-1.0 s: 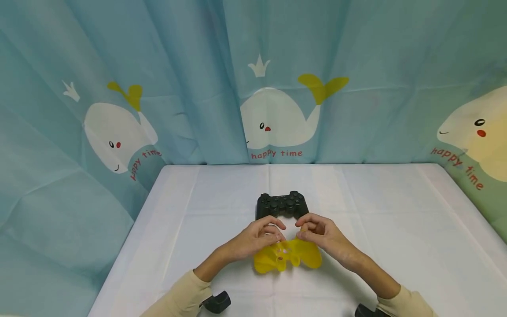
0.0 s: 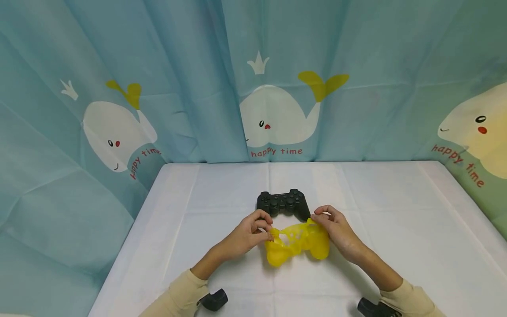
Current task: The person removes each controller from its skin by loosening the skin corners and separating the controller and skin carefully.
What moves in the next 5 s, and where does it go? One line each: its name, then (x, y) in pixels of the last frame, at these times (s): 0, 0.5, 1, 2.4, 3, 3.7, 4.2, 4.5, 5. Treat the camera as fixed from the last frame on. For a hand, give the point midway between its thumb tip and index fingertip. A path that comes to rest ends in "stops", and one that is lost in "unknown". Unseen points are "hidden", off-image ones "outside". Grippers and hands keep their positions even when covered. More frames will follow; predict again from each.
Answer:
yellow silicone controller skin: (296, 240) (303, 238) (301, 238) (306, 232) (309, 238) (309, 237) (309, 233) (323, 230) (363, 224)
left hand: (272, 230) (283, 241) (281, 246) (285, 225) (288, 247) (293, 244) (291, 234) (307, 236) (348, 234)
right hand: (313, 215) (321, 204) (320, 208) (329, 227) (329, 232) (329, 226) (326, 229) (346, 228) (383, 220)

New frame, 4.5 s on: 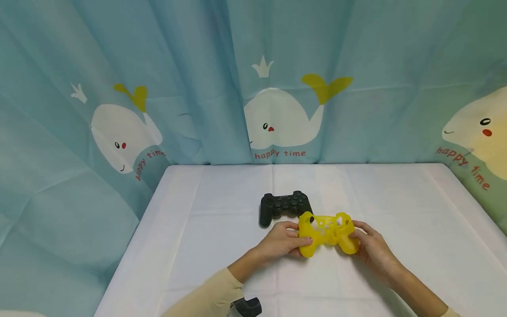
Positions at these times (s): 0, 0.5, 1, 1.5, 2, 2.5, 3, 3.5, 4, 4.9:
yellow silicone controller skin: (327, 232) (367, 226) (373, 225) stops
left hand: (310, 237) (351, 236) (357, 233) (348, 235) (346, 233) (346, 234) (345, 233) (344, 233) (346, 232) (261, 206)
right hand: (350, 229) (387, 222) (398, 220) (400, 226) (400, 228) (399, 227) (398, 229) (399, 228) (399, 224) (312, 201)

